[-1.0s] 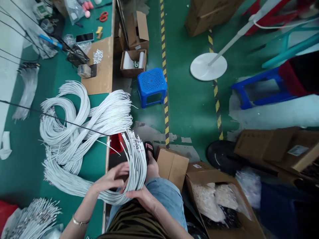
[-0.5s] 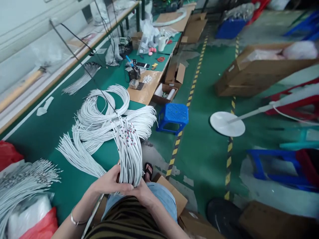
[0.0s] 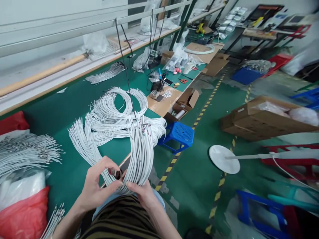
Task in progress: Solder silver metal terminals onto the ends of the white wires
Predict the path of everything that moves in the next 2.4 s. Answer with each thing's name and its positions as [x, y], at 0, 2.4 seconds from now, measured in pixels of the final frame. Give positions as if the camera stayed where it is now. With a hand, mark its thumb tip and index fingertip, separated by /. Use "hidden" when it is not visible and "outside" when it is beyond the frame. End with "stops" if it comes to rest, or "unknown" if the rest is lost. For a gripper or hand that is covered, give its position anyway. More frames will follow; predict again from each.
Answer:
thick bundle of white wires: [127, 186] [123, 179]
left hand: [122, 178]/[121, 173] [117, 160]/[117, 157]

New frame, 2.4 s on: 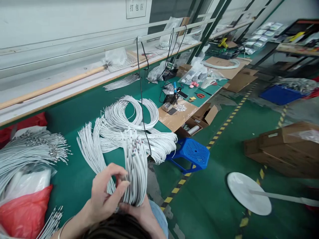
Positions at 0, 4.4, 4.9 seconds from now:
thick bundle of white wires: [125, 199] [96, 175] [102, 194]
left hand: [121, 178]/[122, 175] [76, 165]/[81, 161] [55, 182]/[63, 178]

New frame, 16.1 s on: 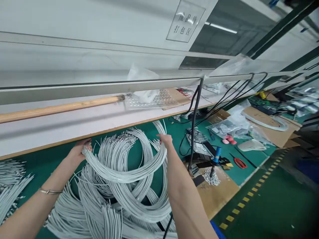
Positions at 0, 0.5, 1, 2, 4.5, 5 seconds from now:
thick bundle of white wires: hidden hidden hidden outside outside [49, 187]
thin curved bundle of white wires: [125, 177] [124, 162] [129, 159] [129, 159] hidden hidden

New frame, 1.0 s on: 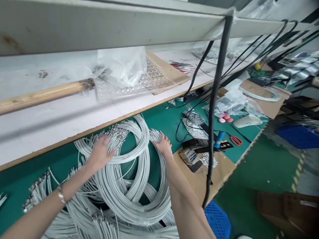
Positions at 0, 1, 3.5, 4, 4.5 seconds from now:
thick bundle of white wires: hidden outside outside [25, 209] [11, 224]
left hand: [123, 155]/[122, 144] outside outside outside outside
right hand: [155, 141]/[160, 136] [140, 152]/[143, 148] unknown

